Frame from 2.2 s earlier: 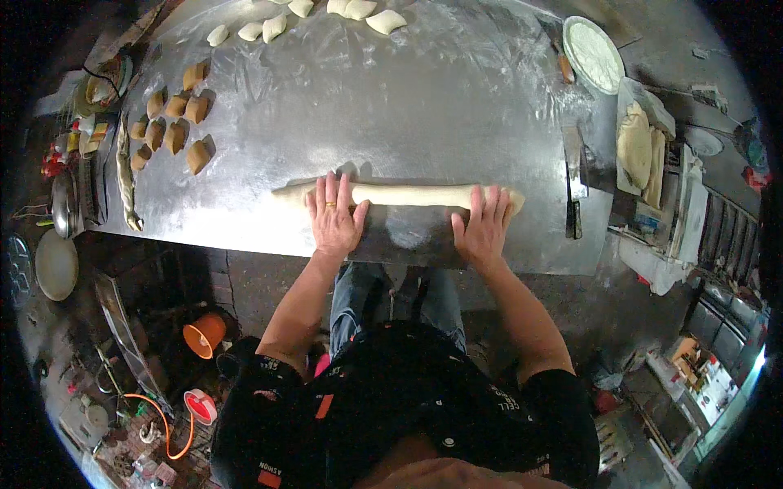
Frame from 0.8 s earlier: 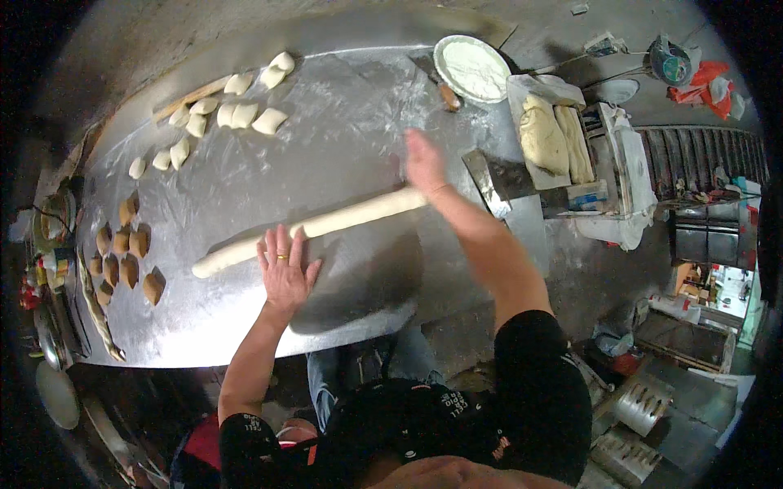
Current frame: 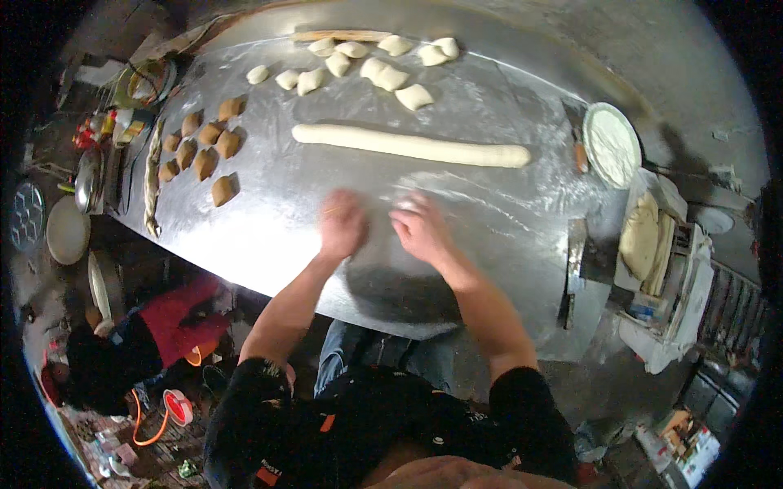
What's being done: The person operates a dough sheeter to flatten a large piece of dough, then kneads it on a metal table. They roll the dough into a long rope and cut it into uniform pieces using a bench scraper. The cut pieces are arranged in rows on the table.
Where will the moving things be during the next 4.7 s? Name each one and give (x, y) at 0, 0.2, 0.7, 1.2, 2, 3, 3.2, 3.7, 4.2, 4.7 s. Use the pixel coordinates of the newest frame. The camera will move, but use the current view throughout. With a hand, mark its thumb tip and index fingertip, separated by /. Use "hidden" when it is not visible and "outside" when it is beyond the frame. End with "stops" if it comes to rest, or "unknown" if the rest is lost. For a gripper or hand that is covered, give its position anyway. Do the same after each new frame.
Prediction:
long white dough rope: (411, 145) (396, 144) (382, 241) (380, 237) (382, 245) (373, 255) (369, 272) (376, 266) (395, 224) (379, 216)
left hand: (356, 211)/(356, 200) (366, 113)/(357, 93) (325, 273)/(317, 242) (377, 200)/(362, 176) (326, 218)/(301, 195) (304, 250)/(293, 219) (315, 271)/(307, 242) (399, 267)/(392, 240) (332, 184)/(309, 161) (306, 177)/(283, 158)
right hand: (399, 222)/(396, 214) (437, 120)/(442, 111) (297, 246)/(299, 216) (394, 208)/(411, 191) (450, 234)/(463, 209) (495, 265)/(506, 241) (423, 283)/(428, 270) (450, 248)/(466, 230) (474, 202)/(492, 182) (499, 183)/(517, 166)

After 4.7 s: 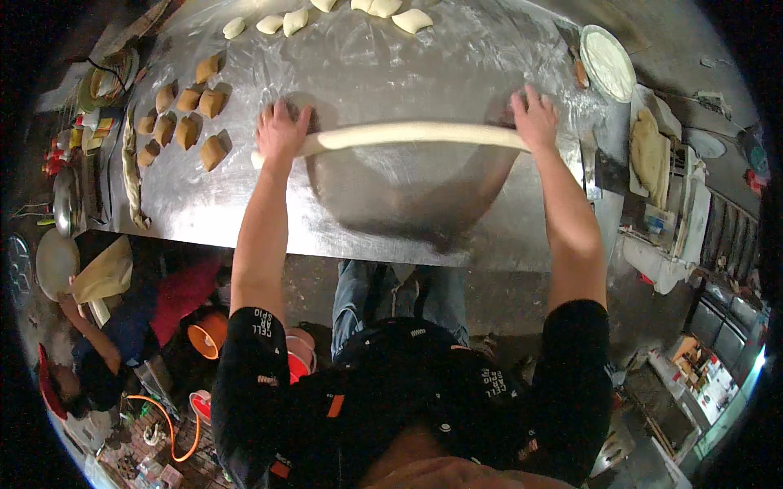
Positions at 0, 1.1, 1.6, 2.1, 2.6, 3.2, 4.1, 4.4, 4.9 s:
long white dough rope: (404, 132) (420, 191) (423, 195) (318, 176) stops
steel cleaver: (589, 171) (589, 171) (601, 222) (553, 233) (540, 216) (512, 222) (484, 214) (455, 216) (423, 223)
left hand: (309, 113)/(281, 99) (300, 205)/(293, 177) (515, 213)/(510, 190) (556, 166)/(543, 159) (544, 153)/(537, 140) (510, 153)/(508, 144) (487, 124)/(483, 116) (458, 139)/(454, 133) (432, 140)/(431, 136)
right hand: (510, 102)/(523, 87) (543, 206)/(553, 187) (558, 241)/(559, 234) (512, 267)/(518, 254) (503, 244)/(508, 237) (482, 253)/(488, 241) (454, 243)/(460, 227) (436, 249)/(444, 237) (412, 255)/(422, 242)

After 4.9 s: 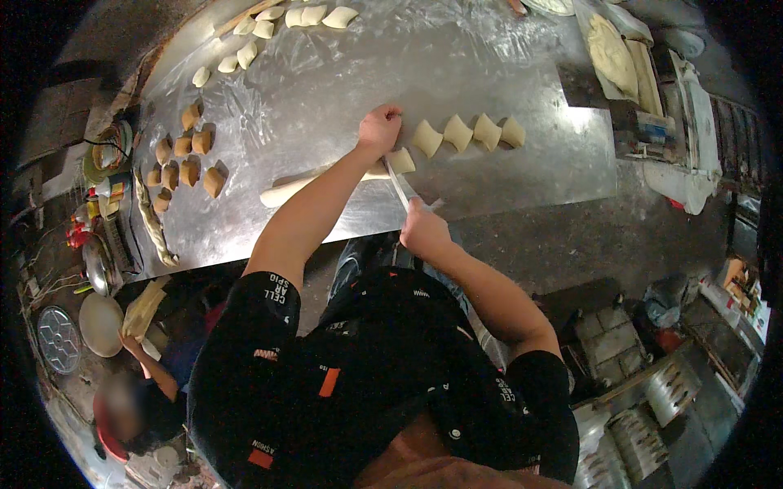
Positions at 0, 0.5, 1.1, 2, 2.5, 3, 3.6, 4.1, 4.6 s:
steel cleaver: (396, 183) (371, 188) (349, 195) (318, 167) (298, 179) (290, 209) (291, 206) (304, 186) (553, 144)
small dough end scrap: hidden hidden hidden hidden hidden (273, 198) (273, 198) (255, 205) (254, 206)
left hand: (397, 111)/(397, 108) (369, 116)/(369, 110) (343, 123)/(346, 117) (297, 104)/(297, 95) (287, 119)/(287, 113) (281, 142)/(282, 138) (285, 143)/(285, 140) (261, 160)/(250, 152) (262, 204)/(254, 199)
right hand: (407, 220)/(414, 206) (386, 226)/(391, 206) (366, 231)/(371, 213) (332, 204)/(335, 188) (319, 215)/(322, 197) (311, 239)/(314, 224) (309, 244)/(313, 229) (323, 217)/(323, 204) (556, 174)/(565, 163)

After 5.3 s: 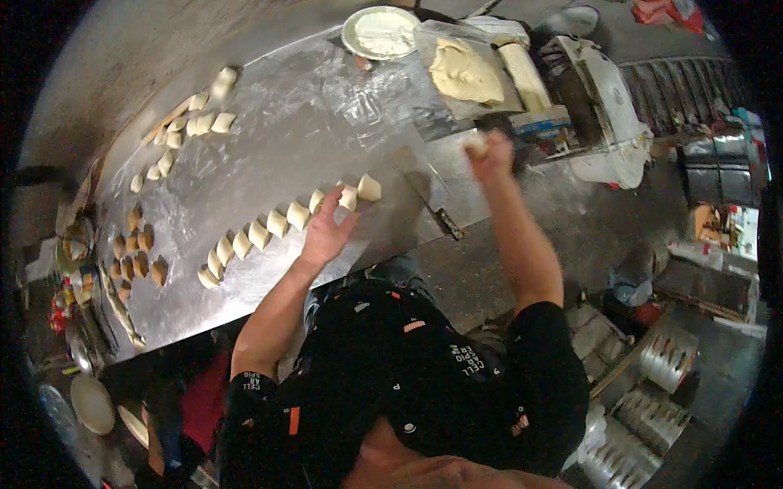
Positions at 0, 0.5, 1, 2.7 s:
white dough piece: (318, 202) (320, 205) (226, 154) hidden
left hand: (361, 216)/(348, 185) (363, 208)/(355, 183) (277, 208)/(272, 200) (190, 241)/(179, 246)
right hand: (487, 135)/(479, 136) (369, 200)/(364, 178) (292, 204)/(280, 191) (295, 82)/(290, 80)

